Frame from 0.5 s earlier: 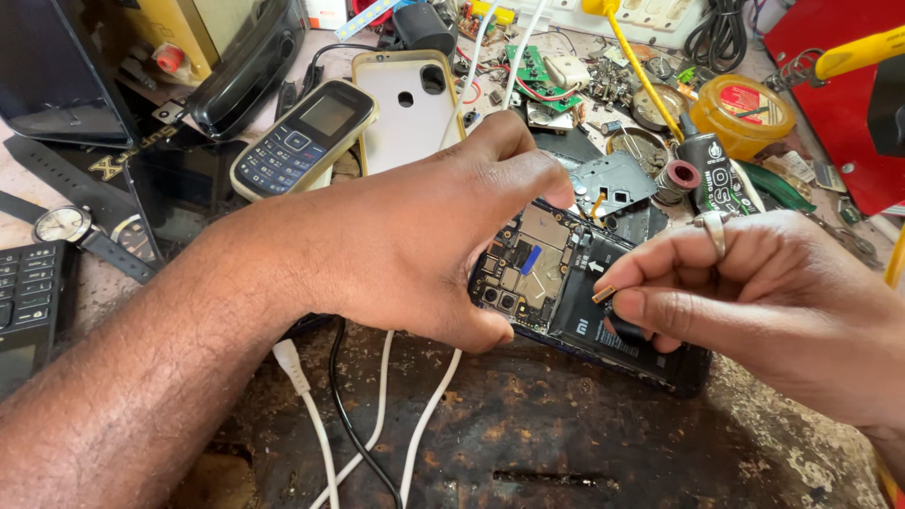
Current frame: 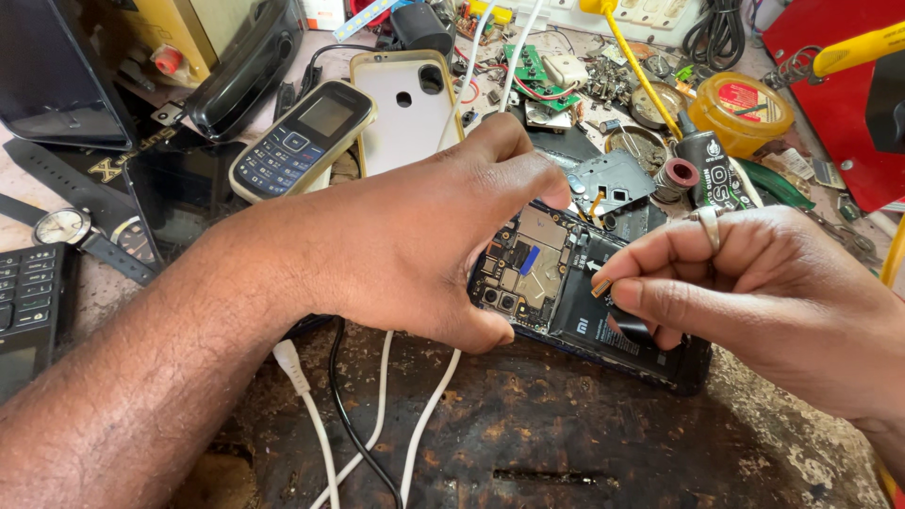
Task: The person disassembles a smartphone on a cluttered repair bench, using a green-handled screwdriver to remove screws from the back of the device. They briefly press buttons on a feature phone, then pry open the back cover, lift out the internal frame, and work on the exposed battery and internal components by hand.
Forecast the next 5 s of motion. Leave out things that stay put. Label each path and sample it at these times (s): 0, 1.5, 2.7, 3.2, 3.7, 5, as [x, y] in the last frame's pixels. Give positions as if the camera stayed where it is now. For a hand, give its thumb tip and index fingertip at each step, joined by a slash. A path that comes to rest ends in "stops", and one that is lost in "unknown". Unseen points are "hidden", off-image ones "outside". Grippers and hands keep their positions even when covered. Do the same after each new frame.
opened Mi smartphone: [587, 300] [606, 368] stops
black ribbon flex cable: [625, 318] [612, 318] [625, 341] [630, 343] [631, 333] [644, 325]
left hand: [501, 341]/[565, 189] [571, 285]/[547, 275] [589, 307]/[588, 299] [594, 304]/[591, 302] [596, 289]/[589, 298] [608, 289]/[602, 290]
right hand: [633, 293]/[618, 285] [620, 302]/[613, 296] [625, 305]/[616, 269] [633, 304]/[617, 242] [636, 290]/[628, 228] [645, 278]/[636, 230]

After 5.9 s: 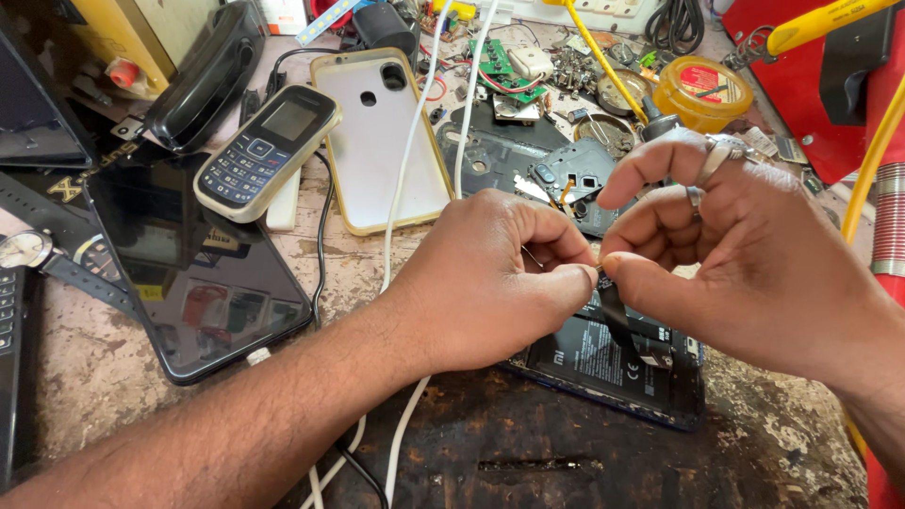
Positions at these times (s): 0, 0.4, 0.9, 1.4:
black ribbon flex cable: [617, 317] [616, 315] [600, 331] [595, 334]
left hand: [582, 276]/[580, 279] [576, 272]/[578, 281] [507, 315]/[508, 308] [491, 389]/[512, 254]
right hand: [620, 273]/[615, 208] [615, 275]/[611, 209] [602, 310]/[586, 276] [601, 320]/[585, 287]

